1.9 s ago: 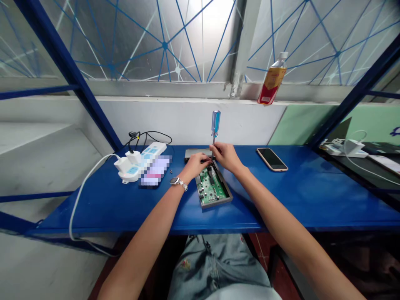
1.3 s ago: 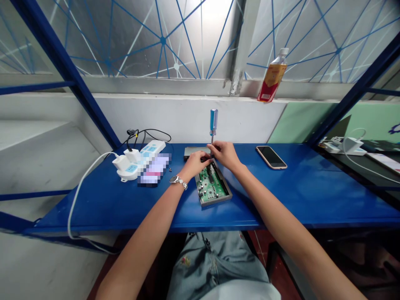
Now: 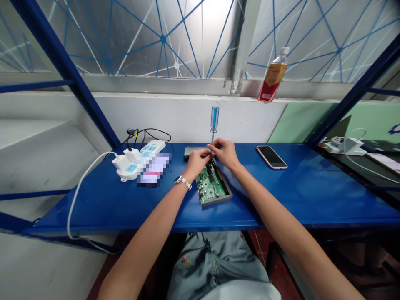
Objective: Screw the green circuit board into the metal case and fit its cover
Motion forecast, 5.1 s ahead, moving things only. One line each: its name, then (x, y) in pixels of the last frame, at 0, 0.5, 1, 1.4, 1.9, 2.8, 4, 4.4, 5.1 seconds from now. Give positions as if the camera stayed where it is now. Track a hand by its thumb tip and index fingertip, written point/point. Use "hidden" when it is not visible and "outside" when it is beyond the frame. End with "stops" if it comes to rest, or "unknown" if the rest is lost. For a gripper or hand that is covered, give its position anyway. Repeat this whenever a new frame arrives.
right hand: (208, 146)/(211, 149) (211, 146)/(209, 146) (209, 143)/(214, 147) (211, 145)/(209, 145) (209, 144)/(214, 147) (211, 144)/(210, 146) (209, 134)/(218, 135) stops

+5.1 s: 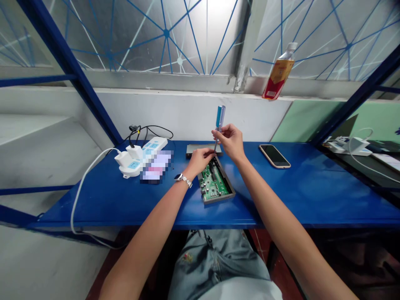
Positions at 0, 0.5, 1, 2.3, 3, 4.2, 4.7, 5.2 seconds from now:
blue-handled screwdriver: (219, 127) (217, 128) (244, 119) (247, 127) (256, 128) (231, 137) (200, 151) (206, 149)
left hand: (216, 154)/(218, 154) (215, 155)/(216, 154) (222, 172)/(223, 157) (227, 174)/(228, 172) (213, 169)/(214, 167) (182, 145)/(184, 148) (175, 140)/(177, 144) (181, 143)/(181, 146)
right hand: (213, 130)/(222, 132) (214, 131)/(213, 132) (246, 117)/(241, 117) (249, 120)/(246, 123) (261, 119)/(254, 125) (233, 129)/(235, 134) (197, 148)/(199, 149) (204, 145)/(206, 147)

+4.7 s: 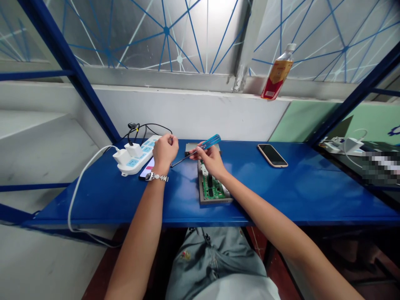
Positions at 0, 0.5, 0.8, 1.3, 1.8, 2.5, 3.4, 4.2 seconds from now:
blue-handled screwdriver: (199, 149) (206, 148) (216, 145) (216, 146) (220, 142) (226, 139) (231, 134) (222, 125)
small screw: (172, 167) (177, 166) (184, 161) (184, 161) (188, 156) (191, 154) (198, 155) (201, 158)
left hand: (175, 138)/(176, 142) (180, 141)/(180, 145) (187, 155)/(186, 156) (184, 164)/(183, 163) (182, 163)/(183, 163) (191, 159)/(191, 157) (197, 159)/(198, 156) (200, 161)/(204, 157)
right hand: (197, 147)/(198, 147) (204, 143)/(205, 145) (215, 137)/(216, 141) (215, 137)/(217, 143) (222, 135)/(223, 140) (228, 131)/(229, 137) (230, 126)/(231, 133) (216, 121)/(219, 124)

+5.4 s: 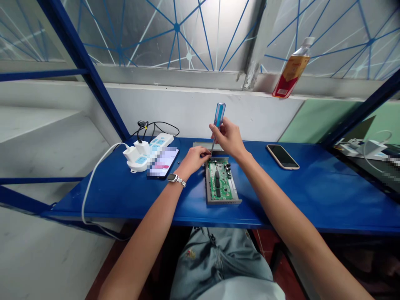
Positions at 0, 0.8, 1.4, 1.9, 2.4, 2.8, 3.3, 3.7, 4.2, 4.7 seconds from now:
blue-handled screwdriver: (216, 127) (232, 126) (227, 123) (216, 126) stops
right hand: (209, 126)/(215, 130) (227, 122)/(228, 124) (219, 120)/(222, 123) (208, 125)/(216, 130) (207, 127)/(216, 131) (207, 131)/(207, 133) (210, 142)/(214, 143) (211, 141)/(213, 141) (210, 140)/(211, 143) (209, 139)/(209, 139)

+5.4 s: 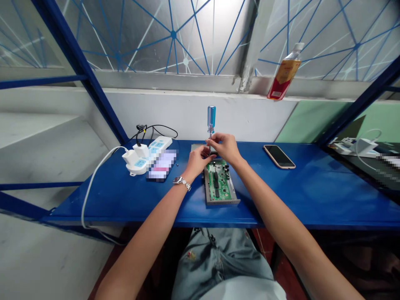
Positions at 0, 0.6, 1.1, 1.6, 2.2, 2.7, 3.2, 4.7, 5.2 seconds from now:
blue-handled screwdriver: (211, 130) (212, 130) (211, 130) (212, 130) (211, 130) (212, 130) (214, 131) (215, 139) (239, 135)
small screw: hidden hidden hidden hidden hidden hidden hidden (191, 167) (205, 156)
left hand: (216, 156)/(211, 154) (213, 155)/(212, 155) (212, 154)/(215, 154) (213, 154)/(216, 154) (213, 154)/(215, 156) (212, 154)/(216, 155) (211, 154)/(216, 155) (196, 145)/(195, 153) (205, 162)/(205, 158)
right hand: (207, 141)/(209, 145) (208, 140)/(206, 138) (210, 141)/(209, 142) (212, 131)/(208, 134) (205, 132)/(212, 131) (206, 134)/(214, 137) (206, 130)/(219, 136) (210, 138)/(212, 140) (241, 128)/(240, 135)

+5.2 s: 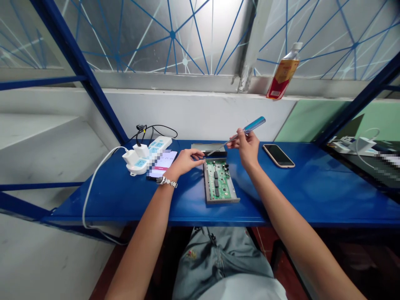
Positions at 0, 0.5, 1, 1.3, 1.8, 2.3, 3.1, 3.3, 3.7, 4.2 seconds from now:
blue-handled screwdriver: (238, 134) (241, 134) (240, 134) (242, 127) (233, 127) (221, 130) (221, 128) (221, 128) (222, 128) (217, 130)
small screw: (205, 155) (208, 156) (207, 157) (212, 157) (222, 159) hidden hidden hidden hidden hidden
left hand: (205, 162)/(205, 158) (206, 160)/(206, 161) (206, 159)/(206, 160) (211, 160)/(212, 160) (205, 167)/(212, 160) (202, 167)/(209, 162) (219, 159)/(215, 158) (222, 155)/(219, 157) (221, 155)/(218, 161) (219, 154)/(217, 153)
right hand: (240, 127)/(239, 134) (241, 129)/(241, 136) (239, 129)/(237, 134) (230, 134)/(227, 136) (225, 137)/(226, 143) (216, 140)/(218, 147) (214, 140)/(222, 150) (215, 140)/(221, 150) (218, 143)/(213, 144) (215, 145)/(216, 149)

